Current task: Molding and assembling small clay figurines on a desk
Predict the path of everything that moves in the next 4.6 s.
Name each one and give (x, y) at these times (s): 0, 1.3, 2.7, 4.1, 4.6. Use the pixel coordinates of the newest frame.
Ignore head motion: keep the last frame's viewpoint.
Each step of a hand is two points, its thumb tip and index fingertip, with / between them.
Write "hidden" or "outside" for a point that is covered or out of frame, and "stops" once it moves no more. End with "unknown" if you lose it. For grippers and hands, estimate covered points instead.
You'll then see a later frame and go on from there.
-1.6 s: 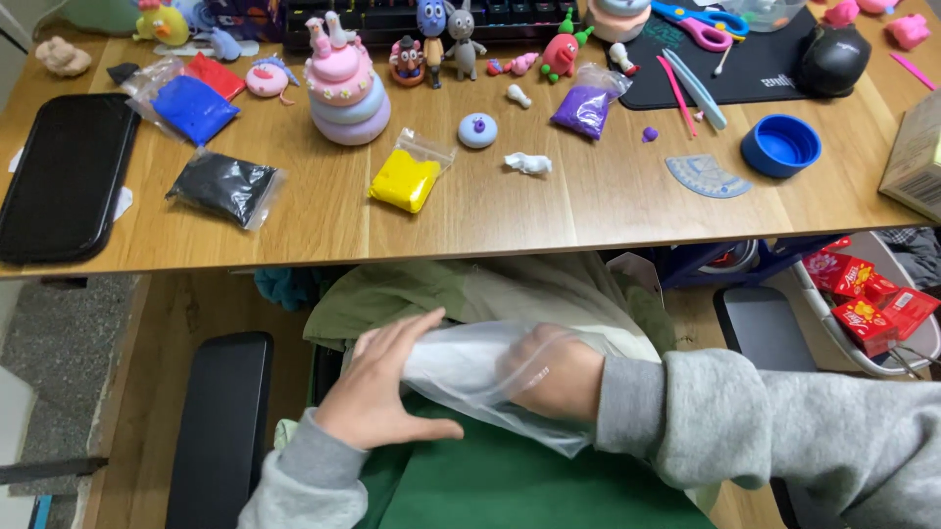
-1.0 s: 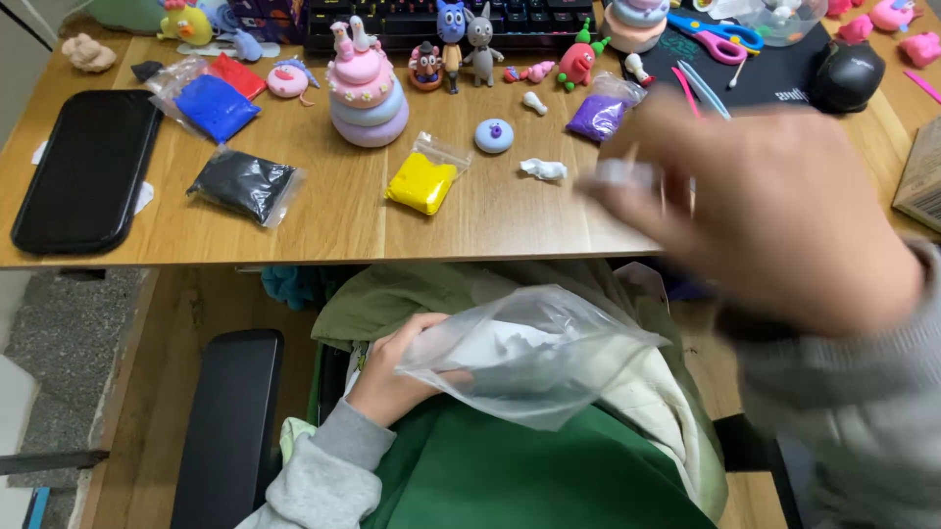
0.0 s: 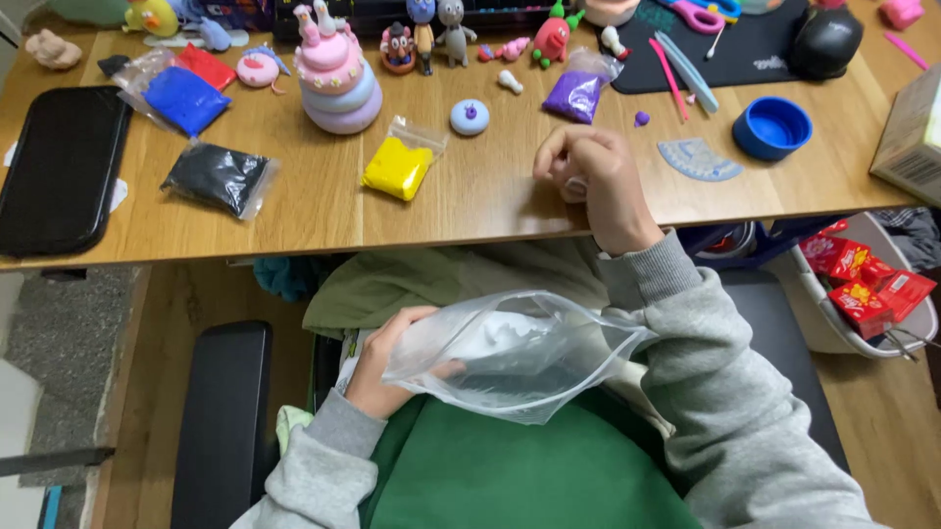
small lump of white clay: (573, 184) hidden (526, 183) stops
left hand: (463, 370)/(440, 315) (446, 361)/(456, 360) (401, 356)/(394, 356) (432, 319)/(422, 320) (432, 317)/(423, 314)
right hand: (567, 171)/(536, 172) (512, 194)/(489, 145) (625, 351)/(631, 329) (600, 320)/(601, 313) (596, 313)/(600, 314)

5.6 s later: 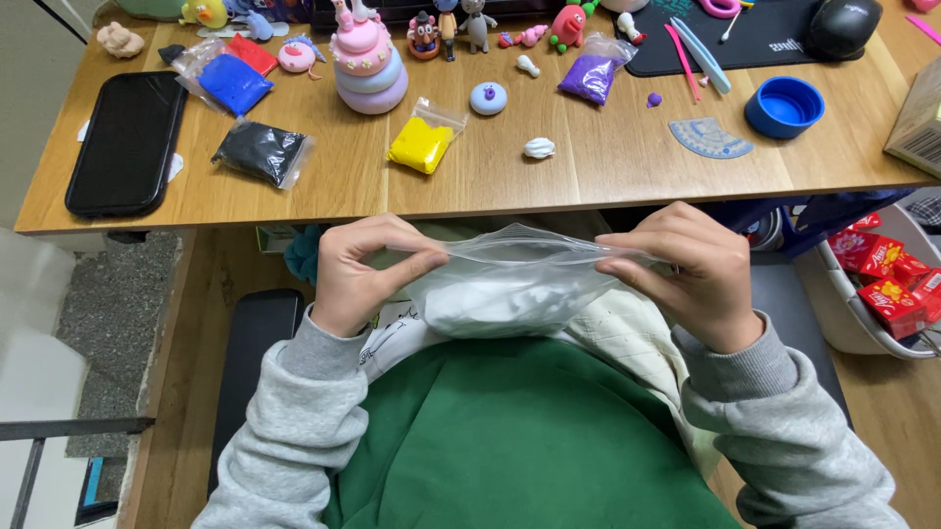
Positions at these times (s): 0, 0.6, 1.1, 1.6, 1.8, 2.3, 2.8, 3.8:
large clear zip bag of white clay: (512, 287) (517, 289) (519, 291) (509, 292) (509, 296) (515, 313) (520, 339) (487, 352)
left hand: (447, 256)/(443, 252) (462, 268)/(458, 246) (464, 268)/(460, 261) (463, 274)/(454, 280) (464, 278)/(460, 282) (493, 293)/(482, 301) (486, 359)/(436, 366) (455, 328)/(427, 343)
right hand: (600, 257)/(602, 242) (594, 264)/(595, 262) (598, 265)/(596, 268) (572, 273)/(582, 273) (563, 266)/(570, 275) (533, 302)/(546, 278) (565, 353)/(610, 355) (543, 312)/(568, 314)

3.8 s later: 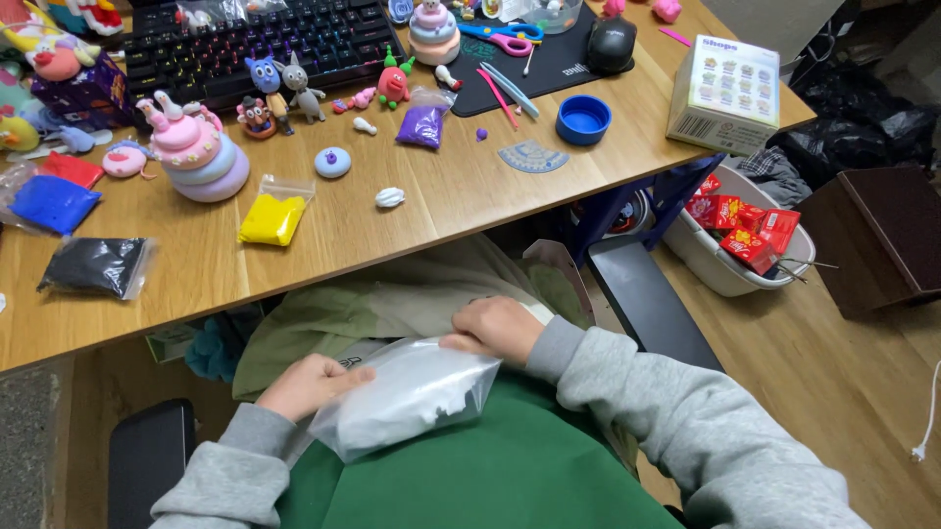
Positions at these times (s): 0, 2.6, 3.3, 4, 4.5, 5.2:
large clear zip bag of white clay: (404, 395) outside hidden hidden hidden hidden
small lump of white clay: (390, 197) (368, 170) (331, 122) (332, 114) (354, 137) (339, 157)
right hand: (445, 341)/(470, 335) (344, 167)/(367, 155) (338, 110)/(334, 120) (320, 115)/(325, 127) (342, 122)/(342, 138) (322, 95)/(320, 110)

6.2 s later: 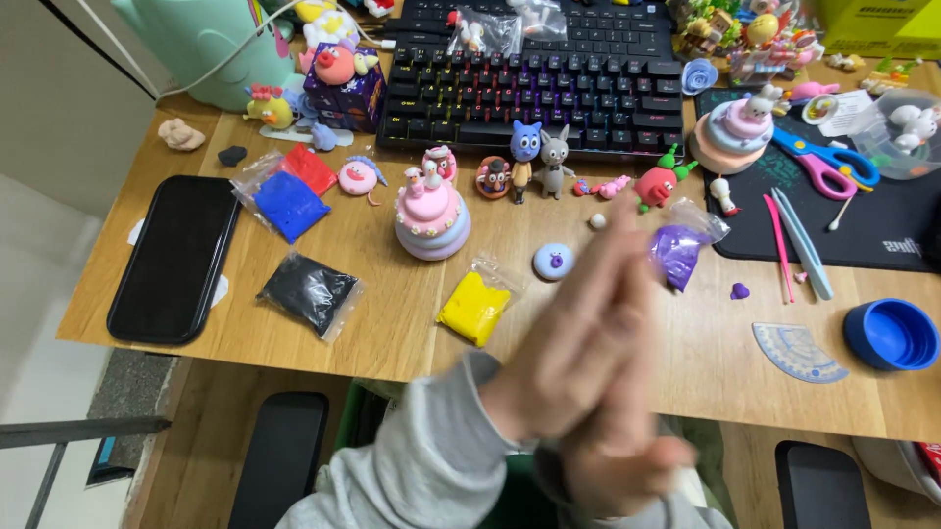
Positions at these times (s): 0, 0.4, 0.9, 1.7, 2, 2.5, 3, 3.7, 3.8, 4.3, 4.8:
left hand: (600, 290)/(584, 182) (626, 357)/(619, 232) (609, 282)/(620, 179) (599, 346)/(646, 242) (591, 290)/(643, 237) (587, 264)/(637, 211) (587, 293)/(646, 240) (548, 325)/(580, 197) (555, 324)/(589, 197) (516, 295)/(578, 161) (535, 249)/(611, 165)
right hand: (689, 456)/(637, 281) (692, 313)/(685, 189) (574, 386)/(595, 245) (708, 226)/(698, 98) (561, 374)/(566, 184) (671, 269)/(694, 130) (626, 290)/(662, 148) (594, 315)/(609, 176) (584, 296)/(606, 173) (615, 314)/(631, 164) (601, 323)/(653, 173)

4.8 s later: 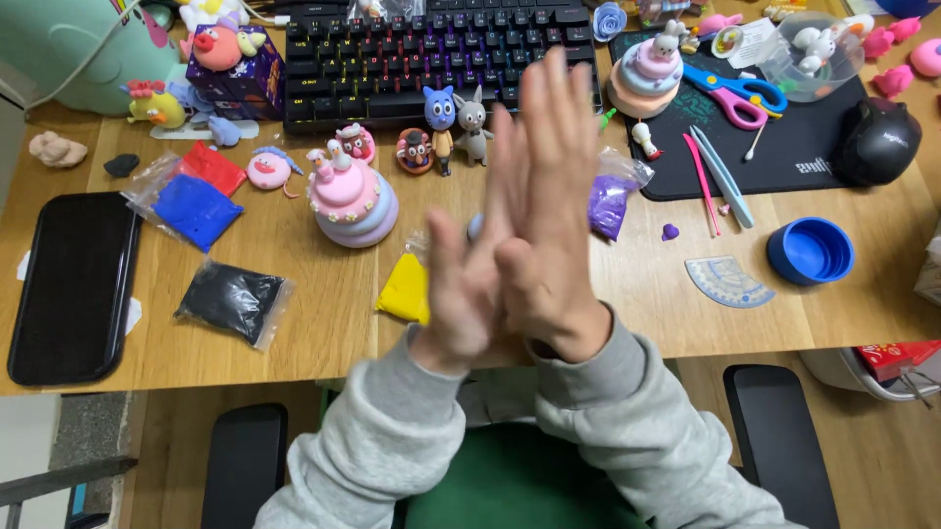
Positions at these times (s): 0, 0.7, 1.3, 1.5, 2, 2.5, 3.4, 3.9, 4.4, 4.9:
small lump of white clay: hidden hidden hidden hidden hidden hidden (577, 308) (565, 276) (538, 267) (559, 299)
left hand: (430, 216)/(507, 119) (404, 398)/(452, 189) (382, 395)/(457, 326) (420, 397)/(530, 336) (441, 394)/(535, 348) (418, 401)/(497, 351) (574, 343)/(588, 325) (561, 291)/(578, 287) (531, 273)/(545, 287) (553, 314)/(549, 268)
right hand: (493, 283)/(529, 117) (468, 366)/(474, 190) (457, 379)/(464, 252) (433, 383)/(447, 271) (412, 407)/(441, 328) (418, 405)/(446, 333) (680, 296)/(594, 256) (628, 245)/(576, 253) (542, 277)/(526, 252) (563, 296)/(546, 313)

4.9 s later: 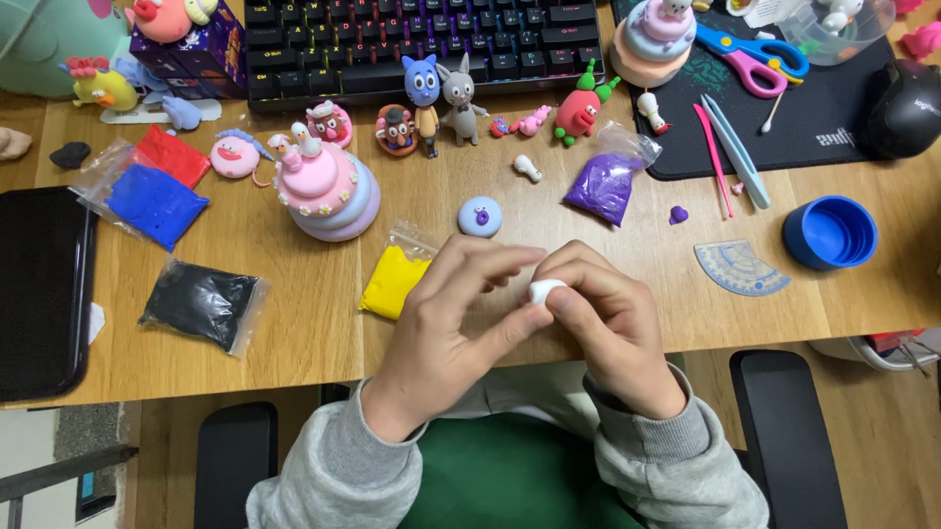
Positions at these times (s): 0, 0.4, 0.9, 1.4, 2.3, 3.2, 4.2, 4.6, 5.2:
small lump of white clay: (547, 292) (533, 310) (528, 295) (543, 329) hidden (528, 276) (512, 275) stops
small bag of yellow clay: (394, 276) (394, 276) (394, 276) (394, 276) (409, 276) (407, 302) (444, 316) (396, 305) (450, 358)
left hand: (540, 311)/(535, 258) (537, 323)/(538, 286) (513, 301)/(526, 286) (531, 328)/(506, 317) (442, 284)/(394, 233) (430, 314)/(407, 255) (450, 324)/(448, 303) (436, 344)/(402, 367) (453, 357)/(451, 390)
right hand: (553, 288)/(535, 306) (559, 295)/(516, 308) (534, 309)/(527, 300) (525, 339)/(506, 338) (552, 259)/(544, 283) (517, 293)/(502, 248) (488, 316)/(483, 320) (434, 340)/(450, 346) (476, 348)/(493, 367)

